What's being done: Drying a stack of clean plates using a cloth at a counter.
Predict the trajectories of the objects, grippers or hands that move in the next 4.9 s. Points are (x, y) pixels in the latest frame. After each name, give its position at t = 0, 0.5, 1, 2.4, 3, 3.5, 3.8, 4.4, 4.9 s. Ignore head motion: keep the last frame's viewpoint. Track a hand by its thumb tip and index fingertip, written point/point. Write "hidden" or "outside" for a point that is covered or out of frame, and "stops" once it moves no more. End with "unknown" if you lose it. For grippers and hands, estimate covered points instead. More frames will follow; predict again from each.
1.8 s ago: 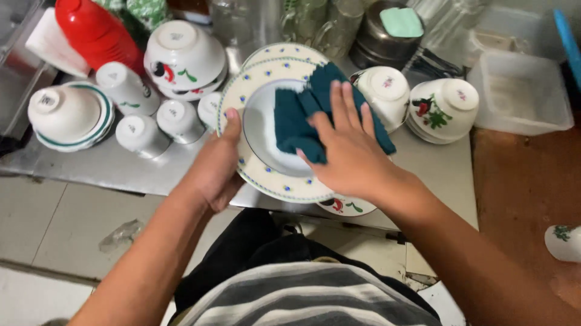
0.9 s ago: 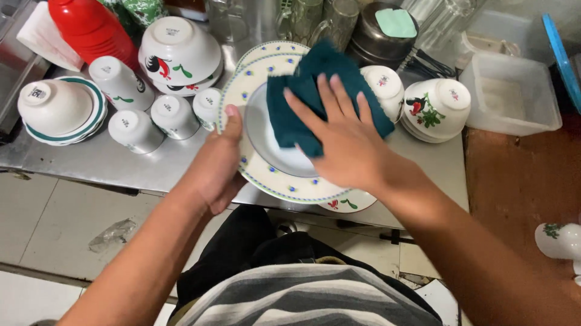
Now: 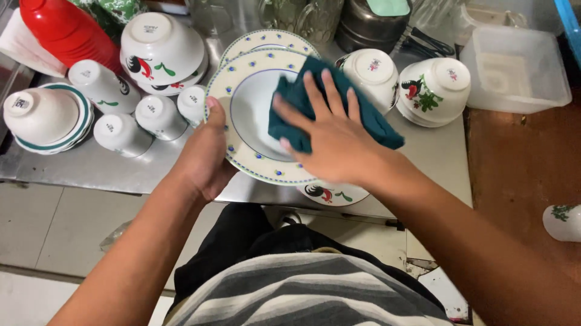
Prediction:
white plate with blue-flowered cream rim: (277, 117) (299, 134) (283, 138) (287, 122) (268, 115) (254, 110) (258, 103) (241, 107) (239, 108)
dark teal cloth: (325, 109) (328, 97) (292, 99) (278, 90) (290, 129) (291, 120) (257, 102) (270, 122) (280, 108)
left hand: (210, 98)/(252, 100) (237, 102)/(268, 109) (201, 101)/(241, 110) (212, 93)/(249, 96) (195, 87)/(241, 94) (177, 80)/(221, 88) (177, 68)/(221, 77) (170, 72)/(212, 80) (159, 74)/(204, 84)
right hand: (283, 154)/(272, 117) (294, 141)/(287, 88) (257, 137)/(257, 75) (255, 124)/(254, 72) (272, 174)/(252, 137) (276, 168)/(256, 143) (236, 138)/(228, 95) (262, 175)/(238, 136) (267, 159)/(242, 129)

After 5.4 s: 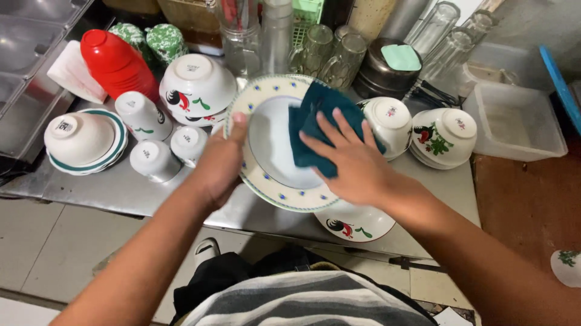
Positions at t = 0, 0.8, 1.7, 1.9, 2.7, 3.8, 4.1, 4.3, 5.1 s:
white plate with blue-flowered cream rim: (292, 143) (288, 130) (300, 142) (302, 145) (306, 140) (312, 155) (304, 147) (317, 153) (299, 151)
dark teal cloth: (329, 127) (330, 152) (313, 156) (344, 130) (330, 162) (348, 132) (325, 172) (352, 129) (326, 172)
left hand: (239, 113)/(260, 120) (251, 113)/(260, 108) (245, 116)/(267, 123) (251, 119)/(273, 122) (251, 113)/(275, 116) (259, 127)/(283, 129) (249, 121)/(276, 123) (265, 125)/(285, 125) (244, 126)/(274, 129)
right hand: (312, 175)/(297, 141) (315, 196)/(294, 164) (286, 186)/(277, 155) (319, 181)/(310, 153) (314, 204)/(294, 167) (330, 185)/(316, 152) (307, 213)/(289, 173) (329, 174)/(319, 137) (314, 212)/(296, 176)

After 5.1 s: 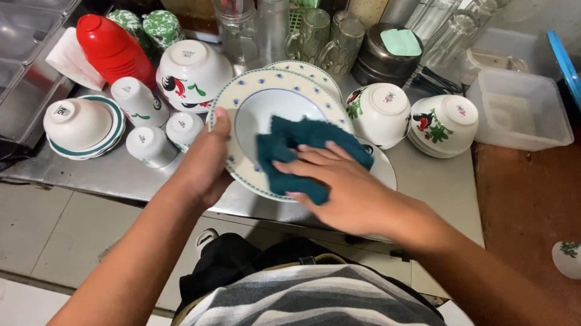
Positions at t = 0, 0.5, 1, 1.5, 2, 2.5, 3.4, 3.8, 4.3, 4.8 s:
white plate with blue-flowered cream rim: (281, 135) (283, 130) (276, 129) (291, 133) (275, 131) (290, 143) (276, 145) (276, 140) (273, 131) (267, 136)
dark teal cloth: (307, 156) (315, 155) (311, 144) (328, 141) (323, 134) (319, 122) (321, 138) (311, 154) (317, 145) (309, 147)
left hand: (222, 108)/(256, 114) (221, 102)/(252, 106) (215, 103)/(249, 107) (229, 103)/(260, 106) (213, 105)/(245, 108) (225, 116)/(255, 116) (210, 122)/(244, 122) (212, 115)/(248, 117) (212, 105)/(246, 107) (201, 112)/(239, 114)
right hand: (294, 195)/(276, 160) (300, 194)/(283, 160) (295, 187)/(278, 155) (307, 189)/(290, 158) (307, 183)/(291, 156) (302, 172)/(286, 144) (305, 187)/(291, 168) (294, 191)/(277, 171) (301, 190)/(282, 163) (288, 182)/(273, 167)

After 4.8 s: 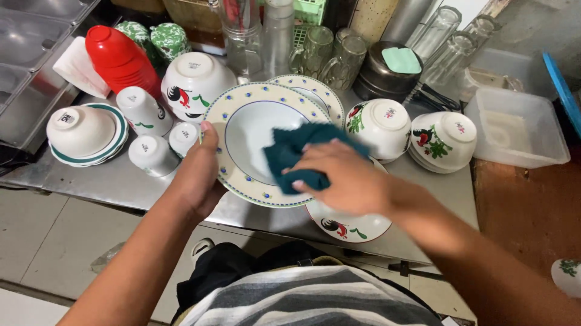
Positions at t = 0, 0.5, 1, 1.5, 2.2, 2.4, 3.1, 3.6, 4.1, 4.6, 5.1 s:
white plate with blue-flowered cream rim: (270, 145) (274, 141) (292, 151) (301, 151) (282, 138) (275, 141) (316, 147) (305, 154) (293, 152) (302, 141) (283, 108)
dark teal cloth: (310, 156) (318, 146) (321, 138) (312, 123) (293, 162) (323, 127) (296, 128) (295, 130) (299, 135) (322, 152) (336, 76)
left hand: (207, 119)/(243, 123) (214, 114)/(249, 120) (232, 123)/(263, 124) (240, 123)/(271, 126) (210, 120)/(248, 127) (217, 124)/(253, 125) (244, 127)/(275, 129) (239, 124)/(268, 128) (228, 124)/(259, 130) (232, 122)/(266, 124) (215, 79)/(253, 111)
right hand: (289, 190)/(275, 175) (299, 189)/(286, 171) (302, 182)/(288, 156) (290, 167)/(278, 138) (269, 185)/(258, 157) (304, 167)/(297, 144) (270, 161)/(263, 118) (277, 155)/(271, 114) (271, 167)/(266, 124) (279, 203)/(291, 158) (309, 128)/(316, 107)

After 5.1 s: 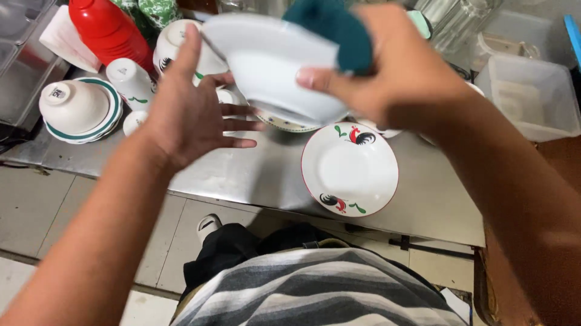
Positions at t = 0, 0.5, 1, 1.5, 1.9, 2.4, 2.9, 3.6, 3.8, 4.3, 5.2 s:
white plate with blue-flowered cream rim: (277, 71) (285, 93) (291, 133) (280, 136) (281, 134) (284, 125) (281, 113) (261, 99) (259, 119) (251, 109) (238, 111)
dark teal cloth: (336, 32) (392, 39) (335, 66) (290, 63) (288, 65) (273, 66) (268, 89) (251, 83) (243, 64) (222, 62) (296, 80)
left hand: (203, 38)/(248, 79) (222, 56)/(256, 59) (240, 68)/(272, 99) (239, 62)/(249, 97) (227, 56)/(249, 101) (225, 45)/(267, 80) (221, 44)/(261, 67) (200, 38)/(246, 64) (204, 35)/(250, 70) (189, 26)/(246, 57) (208, 52)/(231, 81)
right hand: (306, 93)/(314, 70) (361, 42)/(363, 52) (310, 73)/(309, 66) (279, 80)/(289, 76) (271, 77)/(285, 81) (269, 90)/(283, 81) (260, 113)/(280, 64) (241, 136)/(231, 85) (239, 84)/(259, 60) (218, 91)/(226, 55) (281, 57)/(287, 60)

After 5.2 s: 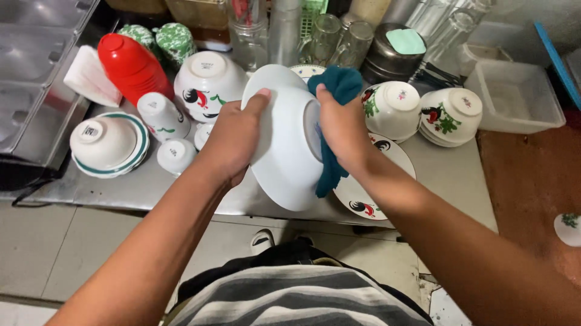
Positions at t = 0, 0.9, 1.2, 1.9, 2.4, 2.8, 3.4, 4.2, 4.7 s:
white plate with blue-flowered cream rim: (285, 138) (280, 129) (276, 129) (277, 122) (281, 122) (278, 124) (295, 140) (305, 154) (305, 150)
dark teal cloth: (334, 104) (339, 107) (315, 84) (345, 107) (347, 102) (314, 89) (311, 100) (306, 89) (286, 84)
left hand: (264, 89)/(278, 111) (255, 85)/(269, 105) (255, 84)/(269, 103) (234, 82)/(252, 91) (229, 93)/(247, 96) (231, 91)/(249, 95) (258, 98)/(277, 104) (269, 110)/(287, 121) (275, 102)/(289, 119)
right hand: (322, 85)/(323, 86) (323, 87)/(324, 88) (298, 86)/(301, 89) (328, 100)/(326, 101) (332, 101)/(317, 93) (302, 95)/(303, 95) (296, 99)/(299, 98) (303, 98)/(301, 106) (291, 94)/(286, 83)

